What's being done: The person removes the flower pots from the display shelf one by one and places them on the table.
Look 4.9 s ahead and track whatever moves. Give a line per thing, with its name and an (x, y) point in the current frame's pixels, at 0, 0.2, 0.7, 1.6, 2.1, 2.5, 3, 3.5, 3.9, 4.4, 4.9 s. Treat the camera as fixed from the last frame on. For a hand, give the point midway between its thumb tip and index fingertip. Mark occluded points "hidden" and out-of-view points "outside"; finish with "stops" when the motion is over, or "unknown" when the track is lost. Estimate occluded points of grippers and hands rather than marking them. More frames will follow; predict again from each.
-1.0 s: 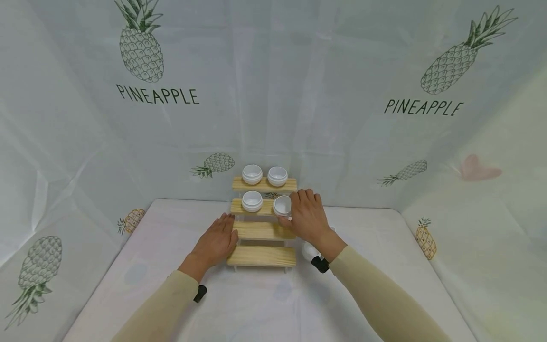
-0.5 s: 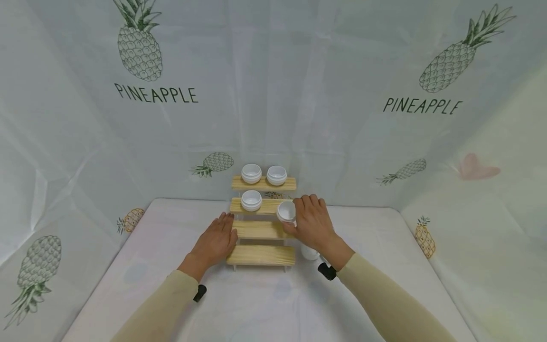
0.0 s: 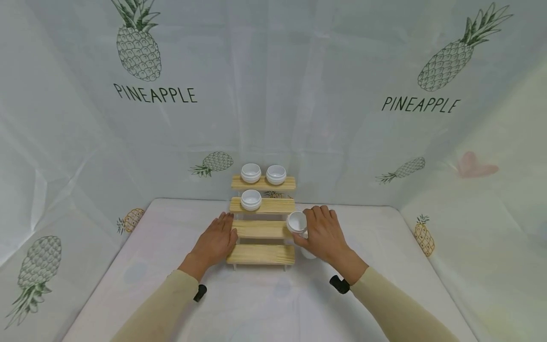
small round white pot: (297, 222) (302, 229) (308, 244) (310, 269) stops
right hand: (302, 227) (308, 233) (314, 250) (316, 276) (316, 276) (315, 275) (314, 274) (312, 259) (299, 237) (270, 213) (253, 202)

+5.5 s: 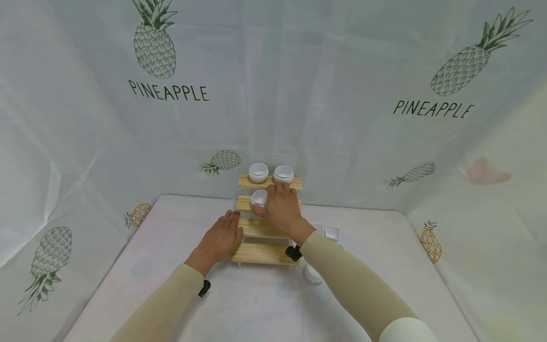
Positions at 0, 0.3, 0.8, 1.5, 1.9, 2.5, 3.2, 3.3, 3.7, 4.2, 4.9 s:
small round white pot: (259, 199) (262, 198) (263, 197) (275, 201) (297, 209) (323, 223) (339, 242) (339, 245) (339, 257) (343, 265) (341, 270)
right hand: (262, 201) (266, 200) (266, 200) (279, 207) (301, 215) (328, 228) (344, 248) (345, 252) (345, 264) (348, 270) (346, 277)

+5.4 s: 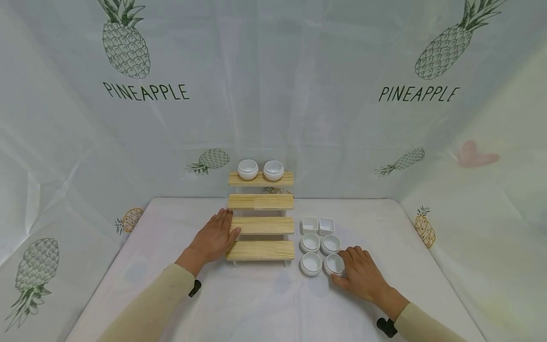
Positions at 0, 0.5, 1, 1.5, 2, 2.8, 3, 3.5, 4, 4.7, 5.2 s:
small round white pot: (273, 170) (273, 170) (273, 170) (273, 170) (271, 170) (276, 175) (279, 180) (290, 197) (299, 212) (303, 252) (306, 282)
right hand: (339, 271) (338, 254) (307, 199) (284, 176) (276, 173) (280, 179) (284, 183) (295, 201) (303, 217) (307, 258) (310, 288)

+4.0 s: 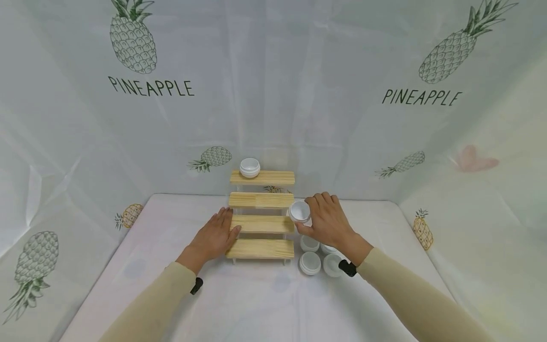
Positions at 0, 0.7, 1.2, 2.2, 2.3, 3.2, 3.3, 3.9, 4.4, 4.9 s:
small round white pot: (300, 212) (303, 251) (306, 282) (311, 288) stops
right hand: (304, 216) (307, 258) (310, 288) (315, 293) (316, 293) (295, 222) (290, 209) (263, 173) (251, 168) (255, 173)

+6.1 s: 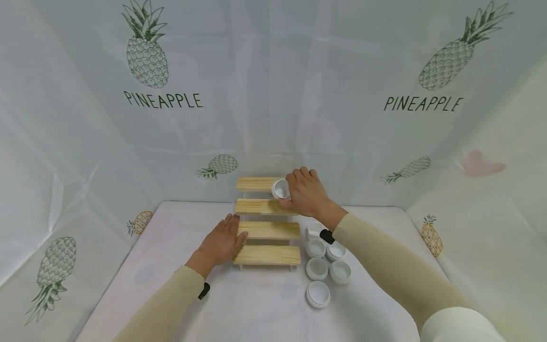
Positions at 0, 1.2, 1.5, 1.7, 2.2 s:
small round white pot: (281, 190) (329, 257) (339, 280) (343, 291) (343, 297)
right hand: (288, 195) (334, 262) (343, 285) (347, 296) (348, 303)

